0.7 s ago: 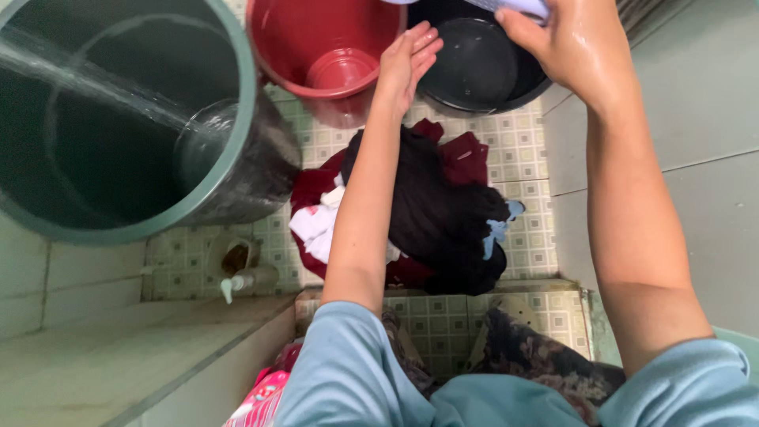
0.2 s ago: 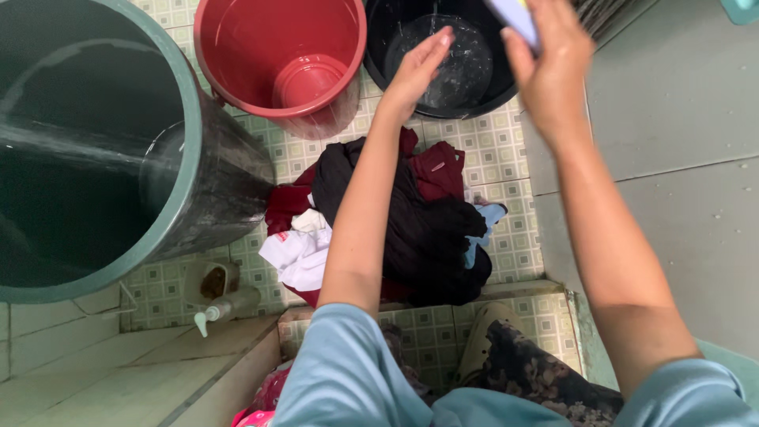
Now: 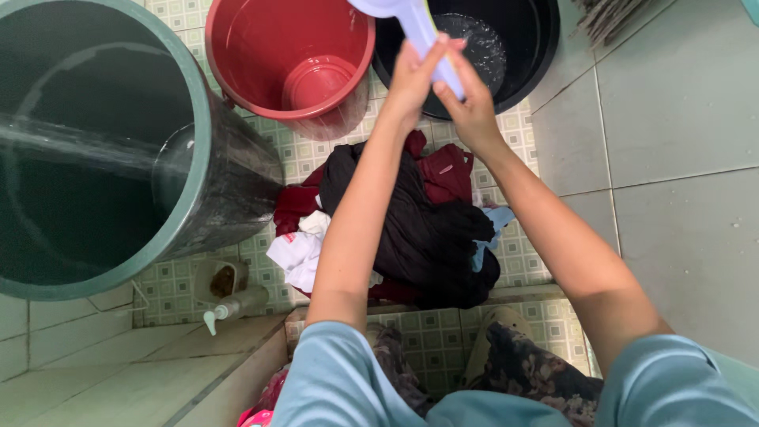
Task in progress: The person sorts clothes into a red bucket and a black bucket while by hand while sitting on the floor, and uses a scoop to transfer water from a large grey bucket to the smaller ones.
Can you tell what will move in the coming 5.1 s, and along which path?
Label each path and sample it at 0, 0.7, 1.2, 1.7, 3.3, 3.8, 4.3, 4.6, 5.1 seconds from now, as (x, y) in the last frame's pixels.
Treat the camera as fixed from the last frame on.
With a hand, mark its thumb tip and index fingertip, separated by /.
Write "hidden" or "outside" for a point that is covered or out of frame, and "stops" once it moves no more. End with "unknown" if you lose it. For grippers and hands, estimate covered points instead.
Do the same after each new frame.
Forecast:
lavender plastic water scoop: (406, 14) outside (291, 24) (276, 21) (277, 20) (276, 24) (307, 28) (370, 30) (456, 57)
black plastic bucket: (474, 47) (444, 8) outside outside (436, 5) (457, 38) (467, 50) (469, 56) (474, 53)
left hand: (443, 36)/(441, 31) (333, 66)/(321, 58) (337, 86)/(327, 89) (327, 78)/(318, 75) (327, 75)/(319, 82) (326, 78)/(317, 87) (345, 86)/(333, 84) (386, 93)/(369, 85) (460, 127)/(441, 102)
right hand: (437, 85)/(446, 48) (444, 34)/(451, 24) outside outside outside (457, 78)/(462, 69) (459, 131)/(452, 119) (454, 130)/(446, 111) (457, 97)/(460, 95)

